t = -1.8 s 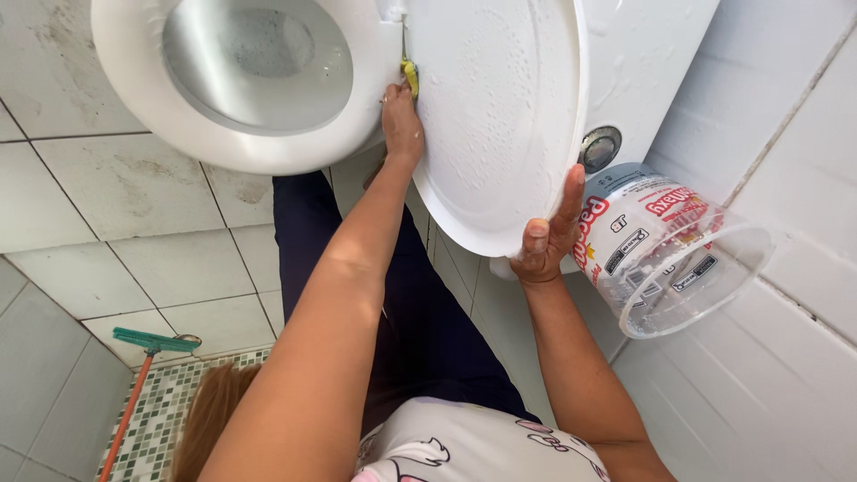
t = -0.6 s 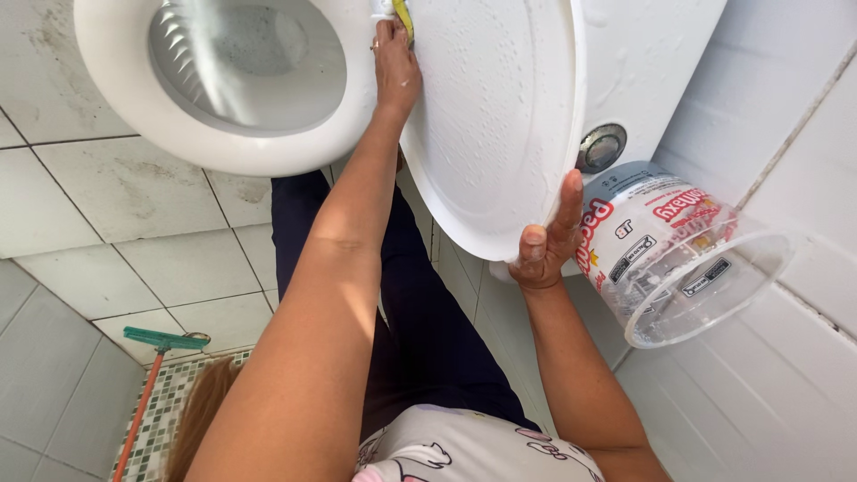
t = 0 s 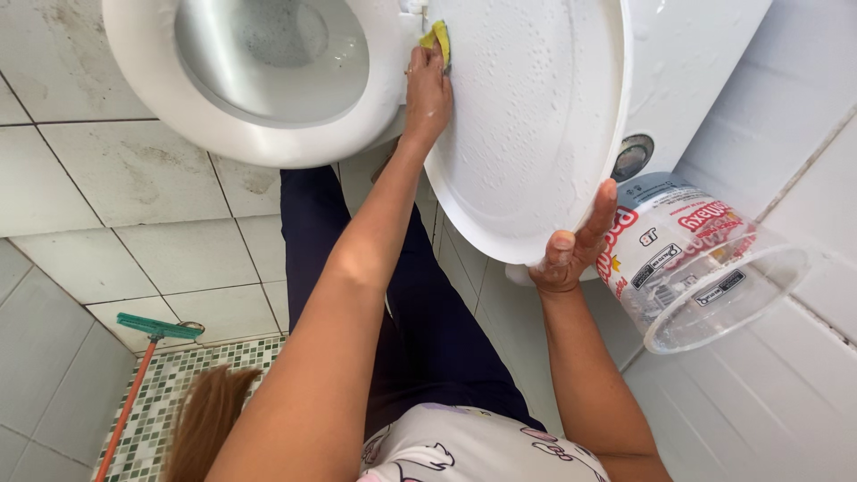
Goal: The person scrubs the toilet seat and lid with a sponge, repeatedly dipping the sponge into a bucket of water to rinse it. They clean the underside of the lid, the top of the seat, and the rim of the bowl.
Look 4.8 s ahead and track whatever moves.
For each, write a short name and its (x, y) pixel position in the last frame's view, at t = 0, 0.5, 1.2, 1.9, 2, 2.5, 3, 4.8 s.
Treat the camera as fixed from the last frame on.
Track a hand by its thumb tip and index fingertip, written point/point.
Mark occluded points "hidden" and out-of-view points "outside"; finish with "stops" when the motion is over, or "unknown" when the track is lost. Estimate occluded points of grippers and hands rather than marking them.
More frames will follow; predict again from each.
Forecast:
yellow and green sponge: (437, 40) (433, 46) (429, 75) (473, 201) (504, 220) (608, 102) (512, 220) (434, 30)
white toilet lid: (528, 118) (527, 115) (523, 107) (514, 120) (518, 123) (530, 111) (528, 110) (471, 107)
left hand: (436, 73)/(436, 42) (426, 71)/(433, 54) (420, 91)/(429, 82) (479, 222)/(474, 208) (496, 240)/(504, 226) (592, 144)/(599, 102) (530, 241)/(506, 209) (452, 28)/(430, 41)
right hand: (562, 239)/(607, 187) (564, 239)/(611, 186) (565, 235)/(615, 180) (555, 231)/(599, 177) (563, 230)/(604, 175) (584, 220)/(607, 158) (525, 267)/(548, 191) (496, 246)/(509, 190)

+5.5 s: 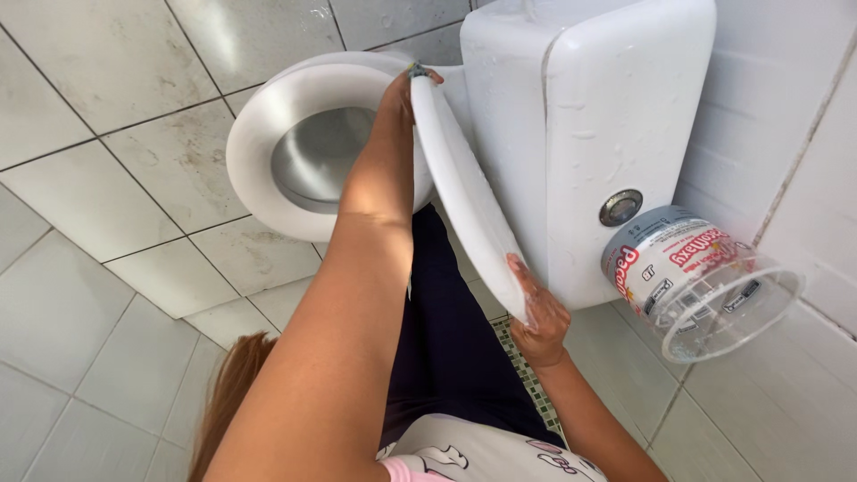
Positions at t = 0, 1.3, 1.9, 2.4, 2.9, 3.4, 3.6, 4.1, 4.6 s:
yellow and green sponge: (416, 71) (522, 230) (543, 276) (531, 248) (487, 199) (451, 197) (449, 236) (815, 388) (589, 202)
white toilet lid: (469, 198) (488, 210) (499, 230) (501, 236) (504, 241) (503, 259) (538, 263) stops
left hand: (438, 71)/(436, 78) (532, 219)/(503, 197) (557, 277)/(535, 271) (530, 255)/(531, 251) (475, 212)/(485, 201) (439, 210)/(440, 193) (443, 249)/(436, 234) (730, 379)/(781, 385) (644, 205)/(640, 186)
right hand: (521, 294)/(513, 264) (571, 236)/(503, 200) (516, 189)/(531, 188) unknown

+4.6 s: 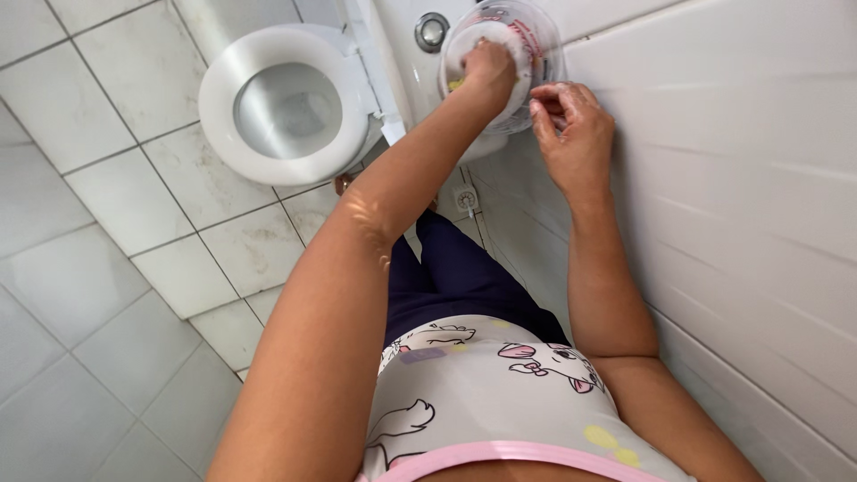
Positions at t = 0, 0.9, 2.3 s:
yellow and green sponge: (458, 83) (369, 31) (370, 91)
left hand: (503, 77)/(498, 63) (358, 10)/outside (372, 98)/(363, 80)
right hand: (535, 99)/(535, 88) (434, 70)/(422, 56) (401, 85)/(381, 41)

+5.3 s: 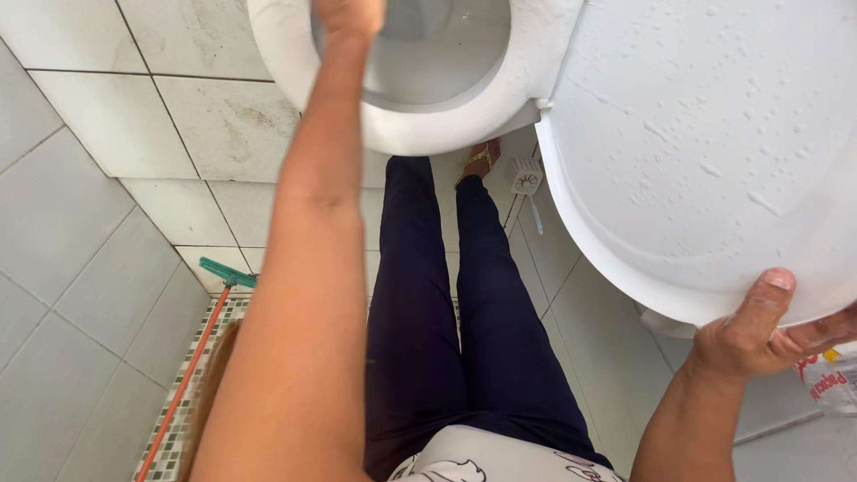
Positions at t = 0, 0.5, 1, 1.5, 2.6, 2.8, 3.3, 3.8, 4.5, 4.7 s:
yellow and green sponge: hidden hidden hidden hidden (411, 108) (346, 107) (444, 122) (545, 54) (561, 46) (521, 53)
white toilet lid: (703, 141) (719, 151) (717, 151) (683, 169) (686, 225) (700, 237) (717, 228) (742, 245) (800, 270) (817, 316)
right hand: (765, 284)/outside (761, 286)/(833, 275) (771, 280)/outside (768, 276)/(810, 265) (776, 268)/(815, 263) (770, 272)/(856, 274) (761, 276)/outside (761, 280)/outside (758, 274)/outside (760, 274)/outside

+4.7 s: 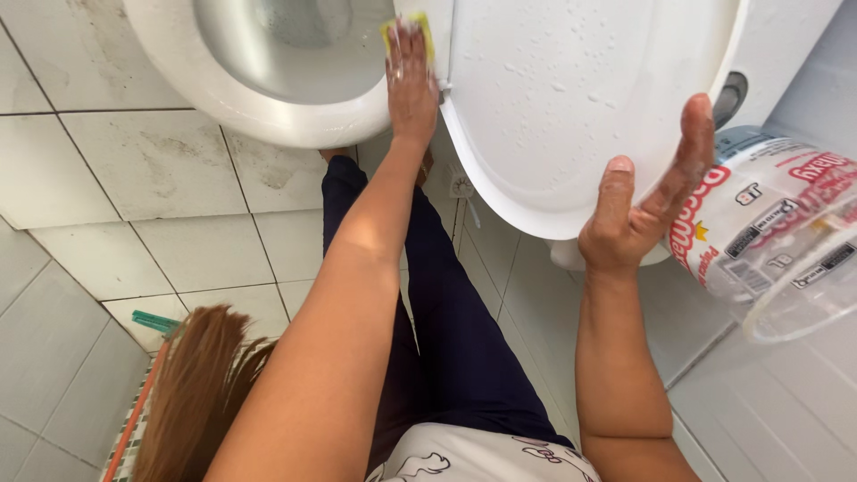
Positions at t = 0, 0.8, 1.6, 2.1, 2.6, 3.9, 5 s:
yellow and green sponge: (408, 40) (438, 134) (833, 305) outside outside (212, 71) (304, 150)
white toilet lid: (583, 91) (570, 140) stops
white toilet seat ring: (284, 43) (284, 43) (284, 43) (284, 43) (284, 43) (290, 47) (294, 61)
left hand: (422, 68)/(412, 26) (431, 155)/(427, 109) (507, 419)/(559, 393) (186, 401)/(151, 359) (81, 256)/(74, 222) (103, 15)/(122, 5) (161, 28)/outside
right hand: (619, 166)/(690, 119) (703, 257)/(711, 215) (849, 304)/outside (708, 179)/(726, 124) outside (215, 54)/(218, 49) (319, 167)/(316, 151)

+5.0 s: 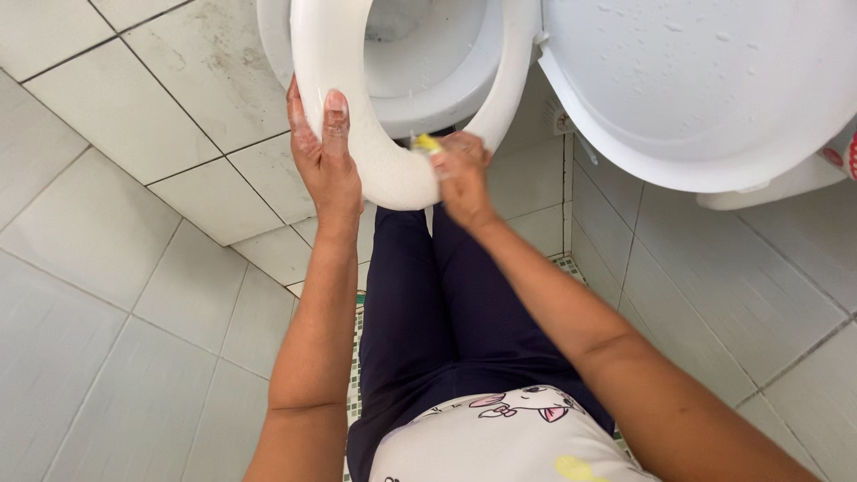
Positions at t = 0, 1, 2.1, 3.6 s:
yellow and green sponge: (426, 143) (493, 11) (440, 141) hidden
white toilet seat ring: (412, 78) (443, 75) (528, 53) (484, 53)
left hand: (333, 100)/(310, 64) (363, 100)/(323, 53) (402, 92)/(349, 36) (424, 93)/(373, 37)
right hand: (441, 155)/(434, 140) (520, 22)/(517, 10) (437, 133)/(415, 116) (442, 35)/(406, 38)

